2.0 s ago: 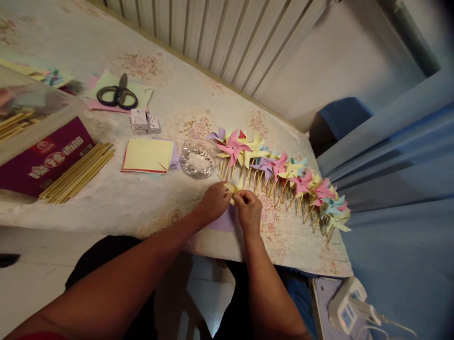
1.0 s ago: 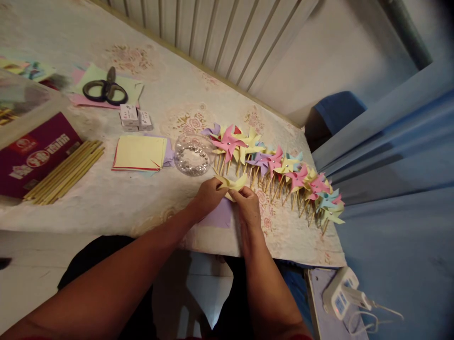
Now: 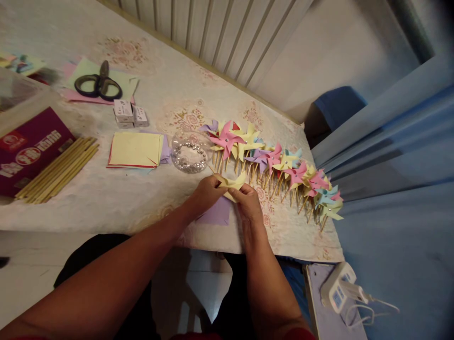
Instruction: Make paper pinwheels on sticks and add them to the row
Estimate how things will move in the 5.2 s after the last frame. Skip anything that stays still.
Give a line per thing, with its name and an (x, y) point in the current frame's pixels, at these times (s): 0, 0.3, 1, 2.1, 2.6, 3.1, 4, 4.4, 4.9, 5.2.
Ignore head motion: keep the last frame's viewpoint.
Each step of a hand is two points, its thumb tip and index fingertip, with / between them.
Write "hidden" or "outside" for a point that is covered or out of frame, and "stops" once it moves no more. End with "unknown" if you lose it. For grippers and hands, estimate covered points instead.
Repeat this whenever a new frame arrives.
yellow paper pinwheel: (233, 184) (233, 185) (233, 185) (233, 187) (233, 185) (232, 187) (204, 179) (199, 181) (206, 180) (213, 178)
thin wooden stick: hidden hidden hidden hidden hidden hidden (224, 183) (222, 182) (232, 185) (254, 181)
left hand: (227, 188)/(227, 188) (227, 189)/(225, 189) (226, 189)/(226, 188) (227, 190)/(224, 191) (232, 191)/(229, 187) (231, 187)/(231, 183) (204, 181)/(203, 176) (198, 181)/(198, 177) (206, 180)/(204, 178) (212, 179)/(213, 175)
right hand: (229, 190)/(228, 183) (229, 190)/(228, 184) (228, 189)/(228, 184) (228, 190)/(229, 185) (227, 190)/(227, 185) (241, 186)/(240, 186) (239, 190)/(236, 191) (234, 195)/(228, 192) (243, 197)/(236, 193) (256, 190)/(254, 193)

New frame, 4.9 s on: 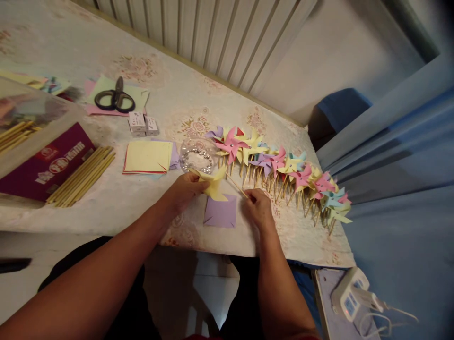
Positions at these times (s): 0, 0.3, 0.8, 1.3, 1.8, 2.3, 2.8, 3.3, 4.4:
yellow paper pinwheel: (214, 184) (220, 182) (228, 182) (226, 181) (226, 181) (225, 182) (225, 182) hidden (233, 199)
thin wooden stick: (238, 188) (259, 184) (273, 172) (267, 189) (252, 188) (248, 189) (249, 189) (267, 187) (259, 192)
left hand: (213, 184)/(211, 182) (219, 183)/(219, 179) (229, 184)/(227, 182) (225, 181)/(225, 180) stops
right hand: (249, 200)/(242, 196) (261, 193)/(260, 196) (274, 187)/(276, 186) (294, 186)/(285, 188) (263, 187)/(259, 186) (258, 188)/(254, 187) (258, 187)/(255, 188) (286, 180)/(281, 185) (270, 180)/(266, 187)

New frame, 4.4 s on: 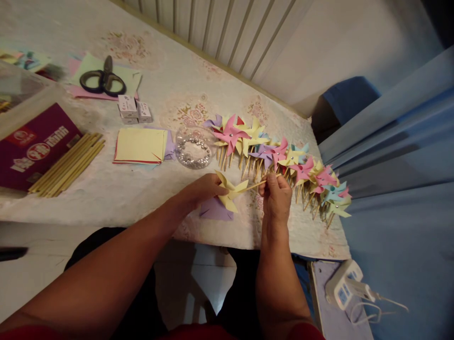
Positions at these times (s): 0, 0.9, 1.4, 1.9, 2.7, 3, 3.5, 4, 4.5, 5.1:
thin wooden stick: (258, 184) (270, 184) (275, 181) (231, 168) (233, 173) (233, 172) (253, 173) (252, 175) (249, 178) (248, 177)
right hand: (270, 172)/(266, 180) (287, 174)/(280, 181) (306, 167)/(295, 176) (232, 139)/(241, 156) (226, 152)/(232, 164) (227, 149)/(234, 163) (267, 156)/(264, 168) (266, 160)/(264, 171) (262, 162)/(258, 172) (262, 163)/(258, 171)

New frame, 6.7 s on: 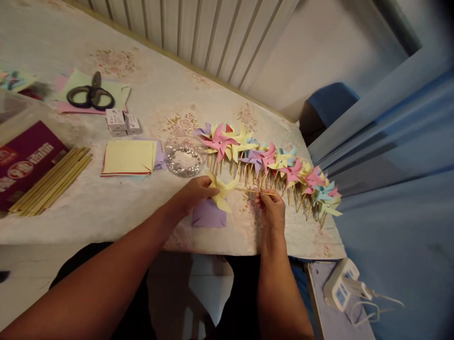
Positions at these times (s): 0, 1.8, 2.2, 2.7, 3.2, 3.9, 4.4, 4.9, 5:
yellow paper pinwheel: (223, 191) (224, 190) (224, 191) (223, 191) (224, 194) (234, 208) (232, 207) stops
thin wooden stick: (255, 191) (259, 189) (259, 190) (259, 190) (257, 191) (240, 214) (238, 217) (237, 215) hidden
left hand: (221, 192)/(219, 189) (224, 190)/(222, 189) (224, 190)/(223, 188) (224, 191)/(223, 188) (225, 194)/(224, 190) (234, 206)/(229, 204) (232, 203)/(228, 203) (230, 200)/(227, 202) (230, 199)/(227, 202)
right hand: (260, 192)/(262, 192) (261, 188)/(257, 188) (261, 189)/(257, 190) (260, 189)/(257, 190) (256, 190)/(253, 189) (238, 198)/(239, 194) (235, 199)/(235, 197) stops

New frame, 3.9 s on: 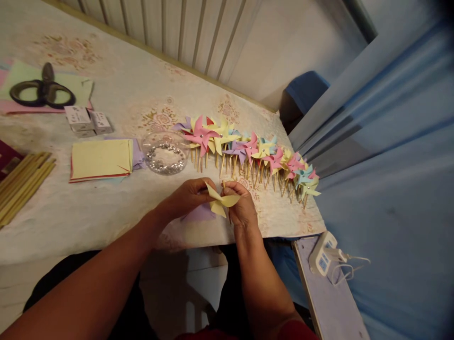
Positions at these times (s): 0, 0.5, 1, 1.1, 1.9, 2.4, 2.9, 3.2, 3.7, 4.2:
yellow paper pinwheel: (221, 200) (218, 199) (216, 197) (216, 197) (215, 199) (215, 199) (216, 198) (216, 198) (217, 196) (207, 180)
thin wooden stick: (227, 205) (225, 207) (224, 206) hidden hidden hidden hidden hidden hidden (221, 193)
left hand: (220, 198)/(215, 197) (218, 195)/(214, 196) (216, 192)/(213, 195) (215, 192)/(213, 195) (212, 191)/(213, 195) (212, 191)/(212, 195) (212, 191)/(212, 195) (211, 190)/(212, 193) (210, 190)/(210, 191) (205, 180)/(202, 174)
right hand: (224, 189)/(225, 186) (220, 191)/(221, 190) (218, 193)/(220, 191) (218, 193)/(220, 191) (215, 197)/(218, 191) (215, 197)/(218, 192) (214, 197)/(219, 193) (213, 198)/(218, 195) (213, 197)/(217, 195) (227, 200)/(226, 199)

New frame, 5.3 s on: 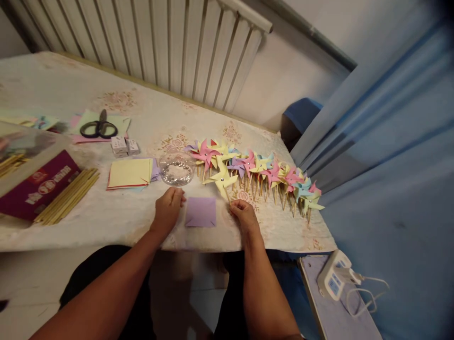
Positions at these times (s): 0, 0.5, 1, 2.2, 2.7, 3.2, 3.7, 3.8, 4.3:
yellow paper pinwheel: (222, 178) (235, 182) (227, 184) (229, 185) (224, 185) stops
thin wooden stick: (228, 196) (237, 201) (230, 205) (229, 206) (226, 206) stops
left hand: (180, 190)/(183, 197) (163, 209)/(162, 210) stops
right hand: (230, 207)/(230, 208) (236, 212)/(234, 211) (233, 214)/(231, 214) (232, 215)/(229, 216) stops

